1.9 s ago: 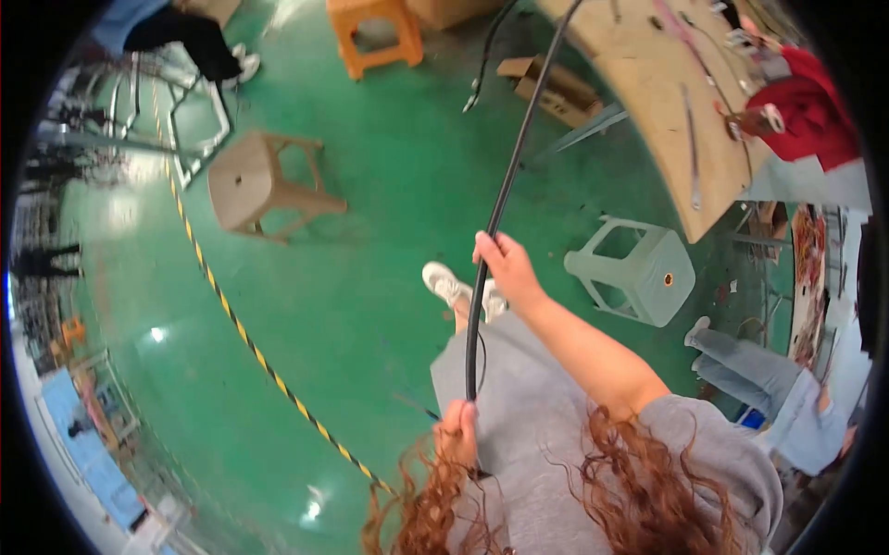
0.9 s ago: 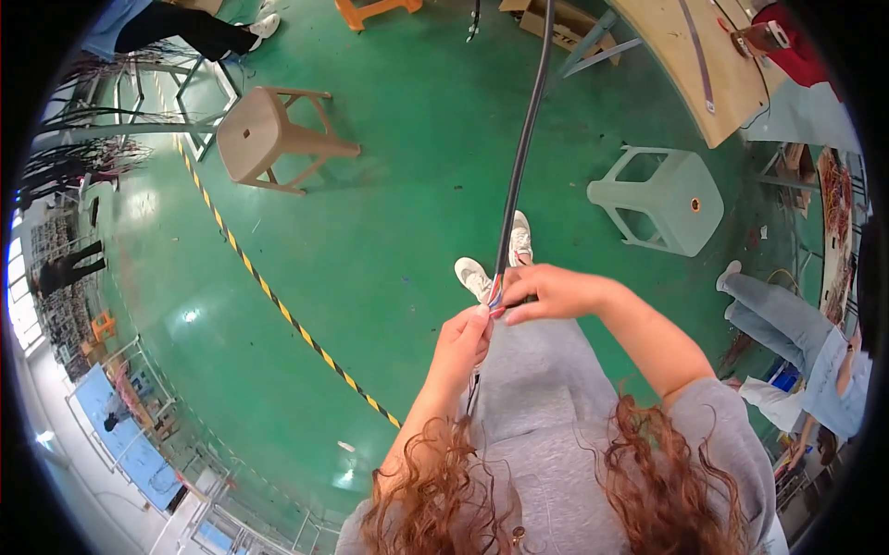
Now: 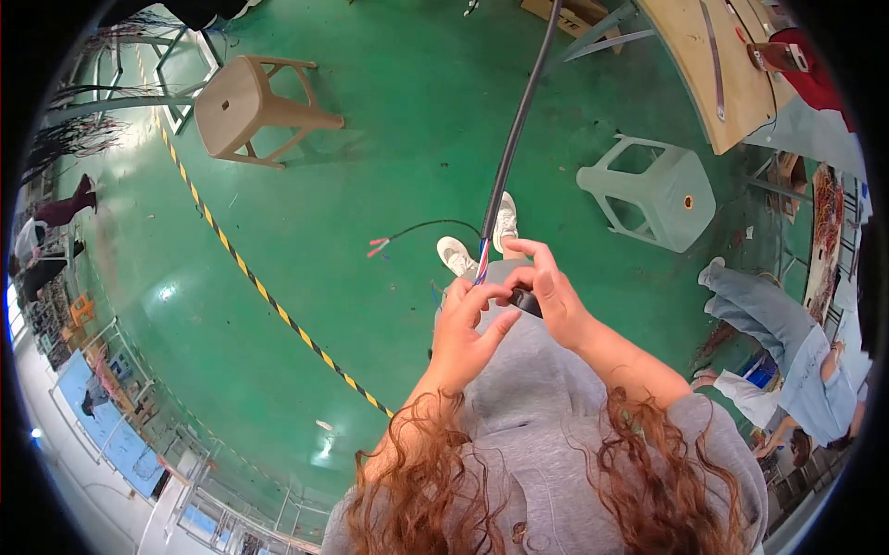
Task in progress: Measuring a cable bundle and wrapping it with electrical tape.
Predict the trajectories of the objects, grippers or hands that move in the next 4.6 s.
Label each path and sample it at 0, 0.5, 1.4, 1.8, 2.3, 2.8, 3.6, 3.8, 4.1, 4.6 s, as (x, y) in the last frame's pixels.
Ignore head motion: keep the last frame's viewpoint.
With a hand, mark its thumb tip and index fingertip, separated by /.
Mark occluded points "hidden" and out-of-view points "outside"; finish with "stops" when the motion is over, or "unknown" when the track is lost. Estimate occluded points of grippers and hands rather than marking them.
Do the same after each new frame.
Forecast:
black-sleeved cable bundle with colored wires: (511, 144) (531, 145) (522, 146) (530, 140) (544, 140) (546, 145) (524, 145) (536, 145) (533, 146) (438, 150)
black electrical tape roll: (525, 301) (520, 298) (516, 259) (518, 237) (525, 283) (531, 261) (539, 298) (540, 276) (521, 281) (560, 262)
left hand: (510, 313)/(508, 295) (508, 319)/(504, 310) (475, 294)/(484, 272) (480, 284)/(504, 298) (497, 287)/(507, 290) (495, 292)/(511, 295) (507, 301)/(502, 298) (505, 301)/(511, 311) (491, 292)/(504, 302) (422, 257)/(424, 249)
right hand: (548, 275)/(510, 247) (502, 311)/(509, 264) (492, 240)/(478, 251) (512, 237)/(497, 213) (531, 295)/(502, 239) (517, 243)/(503, 253) (534, 320)/(511, 264) (540, 298)/(517, 251) (524, 299)/(482, 248) (540, 268)/(530, 233)

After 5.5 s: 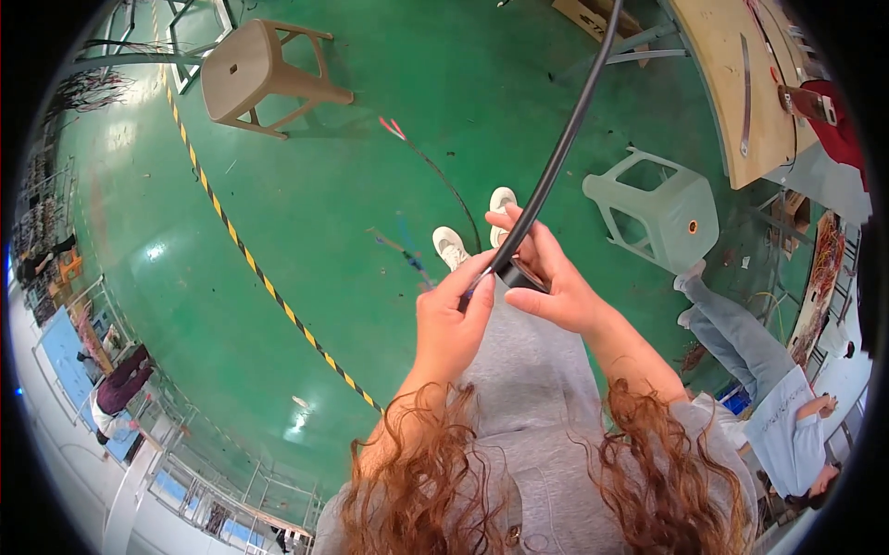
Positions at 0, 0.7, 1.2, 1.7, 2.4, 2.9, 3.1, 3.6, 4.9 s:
black-sleeved cable bundle with colored wires: (563, 147) (568, 147) (579, 147) (569, 149) (604, 161) (605, 168) (591, 168) (604, 171) (553, 177)
black electrical tape roll: (524, 277) (535, 271) (536, 286) (497, 253) (549, 328) (501, 287) (506, 295) (550, 342) (514, 314)
left hand: (486, 278)/(488, 256) (482, 284)/(486, 281) (490, 284)/(494, 272) (499, 285)/(498, 276) (513, 304)/(516, 296) (535, 324)/(533, 321) (524, 316)/(538, 338) (513, 315)/(511, 311) (470, 316)/(480, 348)
right hand: (508, 298)/(512, 209) (517, 280)/(524, 235) (522, 302)/(512, 240) (541, 287)/(528, 255) (533, 353)/(528, 311) (531, 288)/(530, 269) (534, 306)/(483, 256) (547, 380)/(536, 320) (522, 325)/(478, 297)

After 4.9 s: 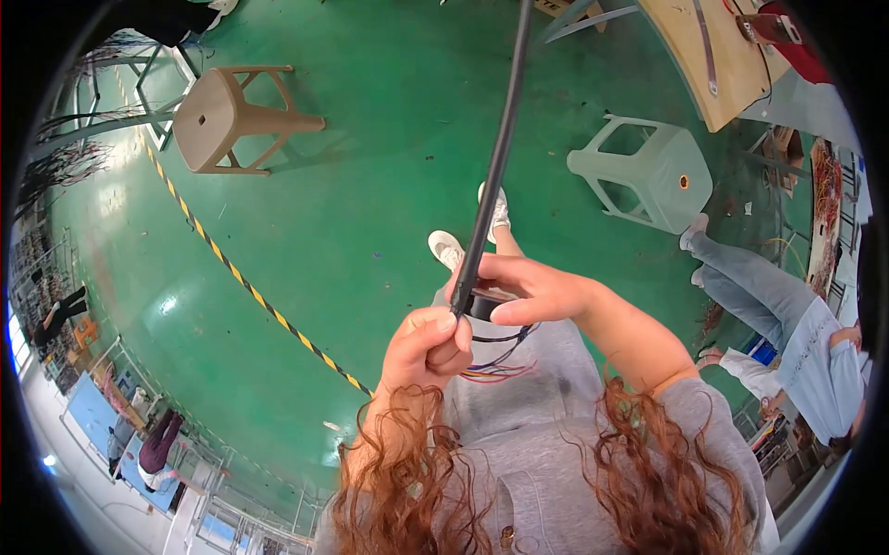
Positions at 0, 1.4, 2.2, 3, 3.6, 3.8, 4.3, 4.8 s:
black-sleeved cable bundle with colored wires: (500, 160) (522, 159) (506, 157) (546, 174) (507, 160) (502, 145) (515, 74) (467, 1)
black electrical tape roll: (489, 305) (463, 306) (450, 297) (528, 334) (438, 278) (439, 283) (426, 254) (422, 256)
left hand: (443, 315)/(460, 345) (480, 341)/(493, 368) (481, 326)/(475, 322) (484, 323)/(487, 304) (459, 303)/(481, 304) (464, 305)/(484, 312) (437, 285)/(427, 293) (463, 273)/(395, 236)
right hand: (495, 315)/(453, 295) (498, 335)/(438, 313) (478, 328)/(475, 285) (510, 350)/(501, 311) (502, 319)/(510, 302) (490, 282)/(486, 264) (457, 266)/(469, 249) (435, 262)/(473, 266)

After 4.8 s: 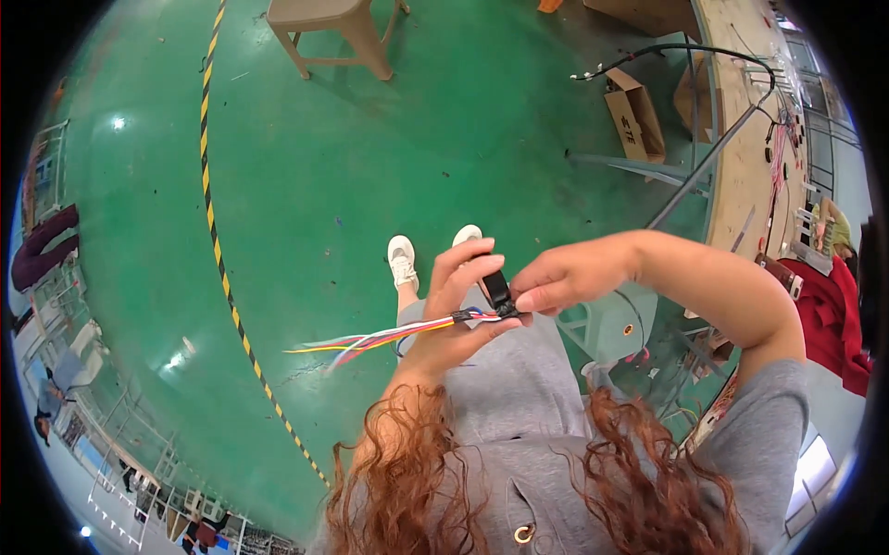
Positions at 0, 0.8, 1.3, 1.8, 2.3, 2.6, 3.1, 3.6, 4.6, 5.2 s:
black-sleeved cable bundle with colored wires: (690, 180) (648, 201) (624, 213) (598, 241) (602, 252) (595, 232) (597, 222) (613, 228) (615, 248) (602, 251)
black electrical tape roll: (495, 287) (471, 292) (488, 360) (513, 338) (515, 343) (507, 288) (506, 296) (529, 319) (541, 361) (505, 307)
left hand: (513, 321)/(488, 257) (473, 328)/(447, 288) (496, 330)/(488, 328) (510, 326)/(501, 324) (507, 325)/(501, 327) (502, 317)/(497, 315) (500, 309)/(494, 311) (511, 319)/(504, 324) (502, 346)/(496, 340) (497, 319)/(503, 351)
right hand: (519, 305)/(531, 322) (499, 305)/(500, 295) (529, 315)/(523, 303) (536, 380)/(548, 379) (541, 340)/(525, 344) (490, 379)/(503, 375) (521, 353)/(525, 353) (539, 331)/(533, 293) (545, 371)/(527, 355) (508, 356)/(510, 357)

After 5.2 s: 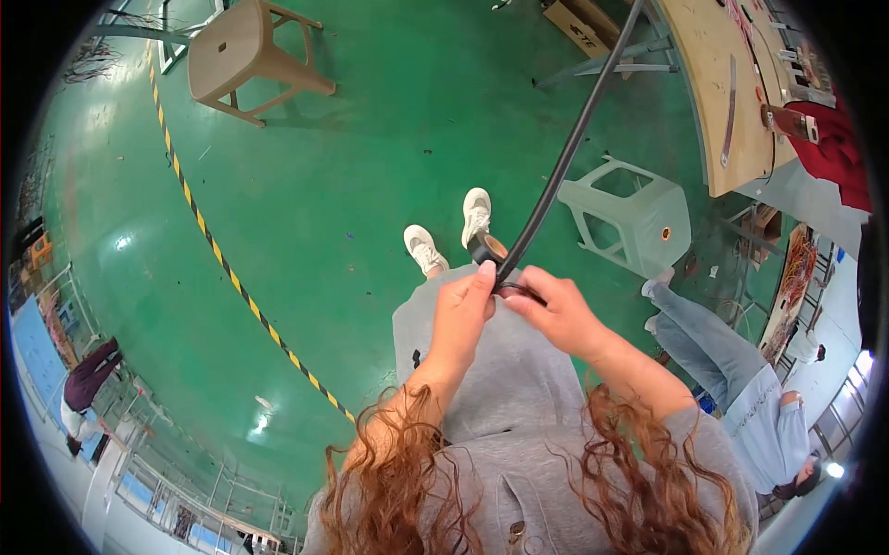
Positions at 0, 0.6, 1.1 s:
black-sleeved cable bundle with colored wires: (568, 153) (577, 109) (595, 68)
black electrical tape roll: (489, 253) (455, 219) (458, 289)
left hand: (483, 267)/(506, 298) (461, 309)/(447, 284) (480, 274)/(463, 240)
right hand: (511, 302)/(517, 302) (498, 250)/(494, 235) (505, 246)/(497, 244)

